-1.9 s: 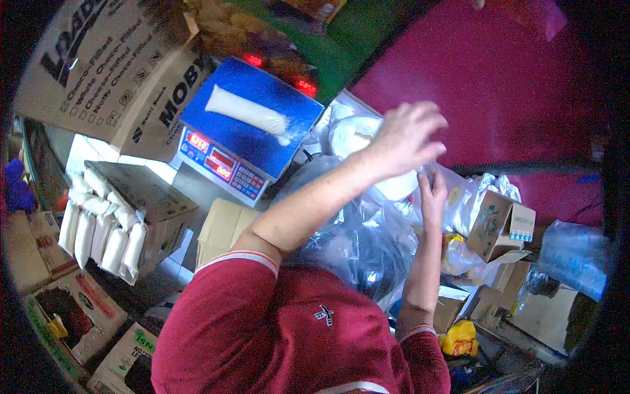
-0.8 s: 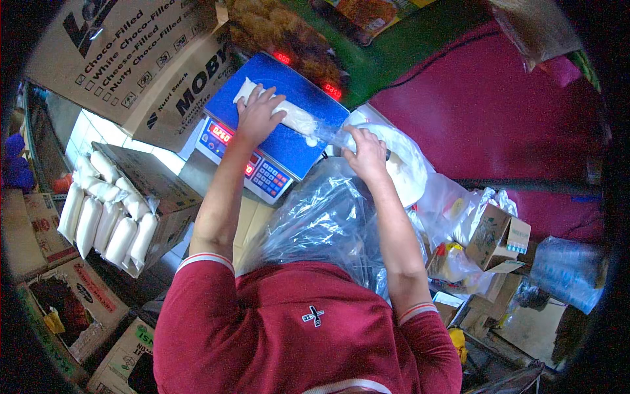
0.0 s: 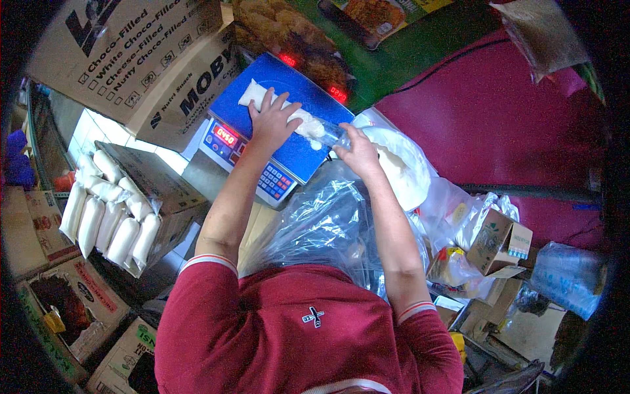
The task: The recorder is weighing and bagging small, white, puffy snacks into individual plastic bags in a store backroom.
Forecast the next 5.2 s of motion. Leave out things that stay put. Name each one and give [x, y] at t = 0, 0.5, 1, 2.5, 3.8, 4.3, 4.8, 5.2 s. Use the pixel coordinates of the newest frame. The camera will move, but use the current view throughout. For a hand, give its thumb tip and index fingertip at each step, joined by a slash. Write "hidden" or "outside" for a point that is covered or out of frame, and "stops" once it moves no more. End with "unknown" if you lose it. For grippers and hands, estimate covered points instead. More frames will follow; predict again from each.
narrow plastic bag of white powder: [280, 109] [281, 110] [281, 110] [276, 102] [325, 80] [293, 105] [277, 110] [287, 114]
clear cut-bottle scoop with black cap: [332, 134] [338, 137] [346, 141] [390, 184] stops
left hand: [299, 122]/[297, 106] [247, 101]/[235, 77] unknown
right hand: [337, 149]/[343, 126] [341, 154]/[348, 131] [350, 158]/[357, 135] [418, 226]/[432, 218] [422, 283]/[427, 280] [410, 284]/[415, 282] stops

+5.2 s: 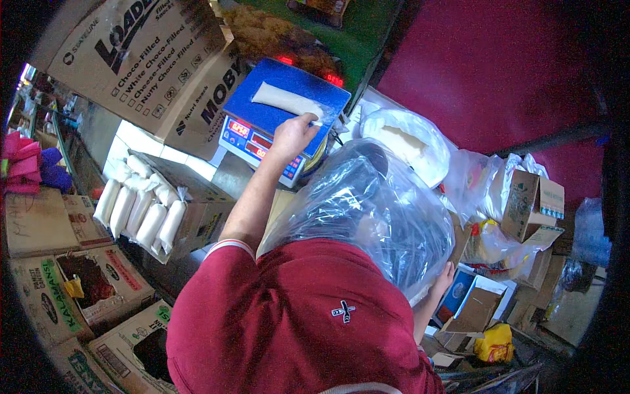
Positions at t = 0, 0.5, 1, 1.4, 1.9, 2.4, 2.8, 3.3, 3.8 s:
narrow plastic bag of white powder: [287, 101] [280, 98] [356, 75] [507, 257] [438, 325] [404, 326] [382, 287] [371, 280] [376, 275]
left hand: [318, 129]/[314, 119] [318, 115]/[321, 106] [357, 38]/[361, 36] [511, 250]/[514, 248] [434, 242]/[441, 236] [389, 181]/[386, 174] [369, 179]/[366, 173] [383, 187]/[379, 179] [414, 197]/[413, 192]
right hand: [449, 263]/[450, 261] [449, 269]/[451, 267] [479, 258]/[488, 251] [501, 267]/[512, 261] [445, 333]/[443, 334] [409, 335]/[407, 337] [382, 292]/[379, 293] [375, 285]/[370, 287] [383, 276]/[380, 277]

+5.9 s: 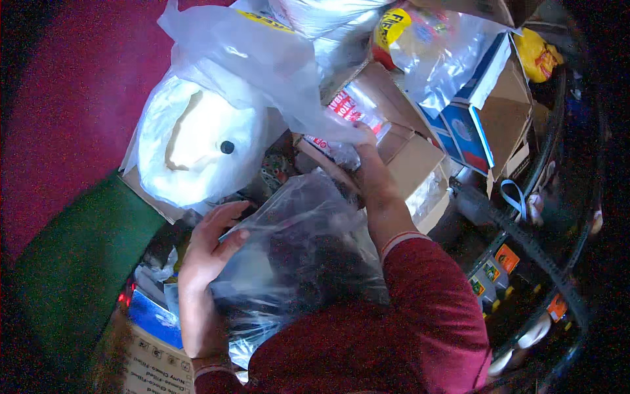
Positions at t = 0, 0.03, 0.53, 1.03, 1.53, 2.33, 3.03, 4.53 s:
narrow clear plastic bag: hidden hidden hidden hidden hidden [376, 150] [247, 248] [157, 197]
left hand: [251, 233]/[245, 208] [250, 233]/[243, 207] [254, 240]/[245, 211] [253, 241]/[242, 210] [246, 247]/[233, 216] [254, 237]/[243, 207] [215, 257]/[234, 236] [145, 221]/[140, 222]
right hand: [348, 131]/[354, 126] [348, 130]/[354, 125] [343, 149]/[345, 139] [355, 139]/[359, 135] [354, 141]/[360, 132] [397, 139]/[393, 138] [259, 250]/[253, 237] [164, 173]/[178, 168]

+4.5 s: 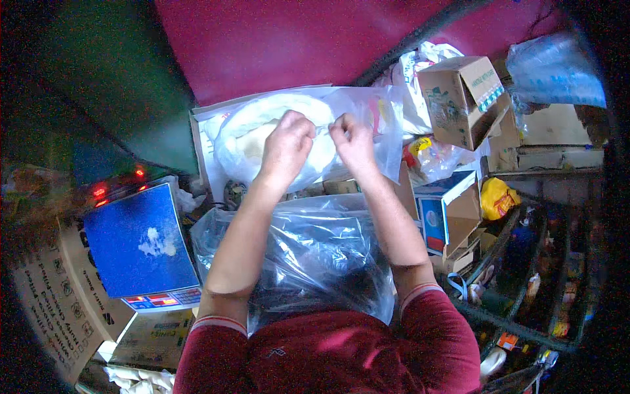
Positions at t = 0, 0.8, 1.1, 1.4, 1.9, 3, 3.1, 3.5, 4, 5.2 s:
clear cut-bottle scoop with black cap: hidden [284, 164] [284, 151] [247, 159] [278, 146] [284, 133] [291, 127] [295, 113] [297, 120] [298, 111]
narrow clear plastic bag: [323, 132] [251, 107] [225, 110] [218, 114] [213, 114] [233, 126] [240, 123] [261, 125] [275, 123] [277, 122]
left hand: [305, 134]/[305, 132] [232, 118]/[236, 103] [204, 123]/[199, 106] [199, 127]/[194, 110] [193, 129]/[181, 109] [216, 130]/[220, 116] [225, 130]/[229, 114] [252, 126]/[256, 118] [271, 127]/[274, 104] [272, 129]/[277, 106]
right hand: [332, 128]/[338, 133] [282, 167]/[284, 157] [286, 145]/[286, 139] [257, 153]/[254, 150] [273, 140]/[271, 136] [304, 146]/[300, 131] [311, 140]/[306, 123] [310, 130]/[313, 101] [311, 133]/[312, 107] [320, 120]/[315, 92]

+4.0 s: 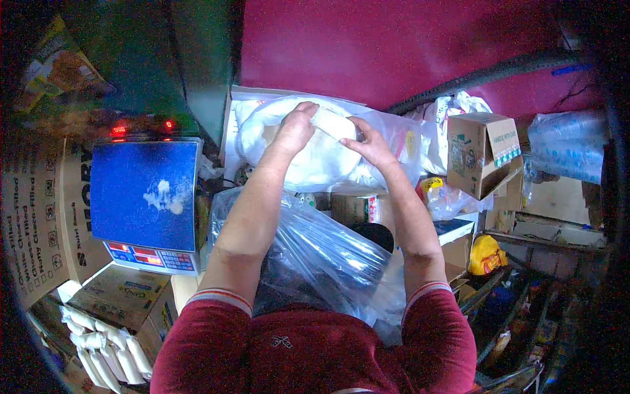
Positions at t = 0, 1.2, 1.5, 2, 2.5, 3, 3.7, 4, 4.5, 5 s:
clear cut-bottle scoop with black cap: [337, 125] [341, 118] [325, 135] [297, 151] [274, 154] [300, 137] [340, 118] [341, 116] [350, 115] [352, 112]
narrow clear plastic bag: [312, 122] [314, 122] [292, 129] [276, 106] [283, 109] [291, 110] [314, 119] [318, 118] stops
left hand: [307, 125]/[316, 105] [308, 127]/[318, 108] [281, 131]/[290, 124] [259, 114]/[273, 99] [265, 116]/[278, 101] [279, 116]/[290, 98] [308, 122]/[313, 104] [314, 121]/[317, 104] [317, 120]/[321, 103] [320, 119]/[321, 104]
right hand: [343, 142]/[349, 119] [356, 132]/[359, 106] [338, 146]/[336, 130] [295, 156]/[295, 143] [269, 158]/[268, 146] [308, 149]/[309, 132] [348, 130]/[353, 110] [347, 126]/[352, 109] [355, 121]/[357, 105] [355, 114]/[349, 102]

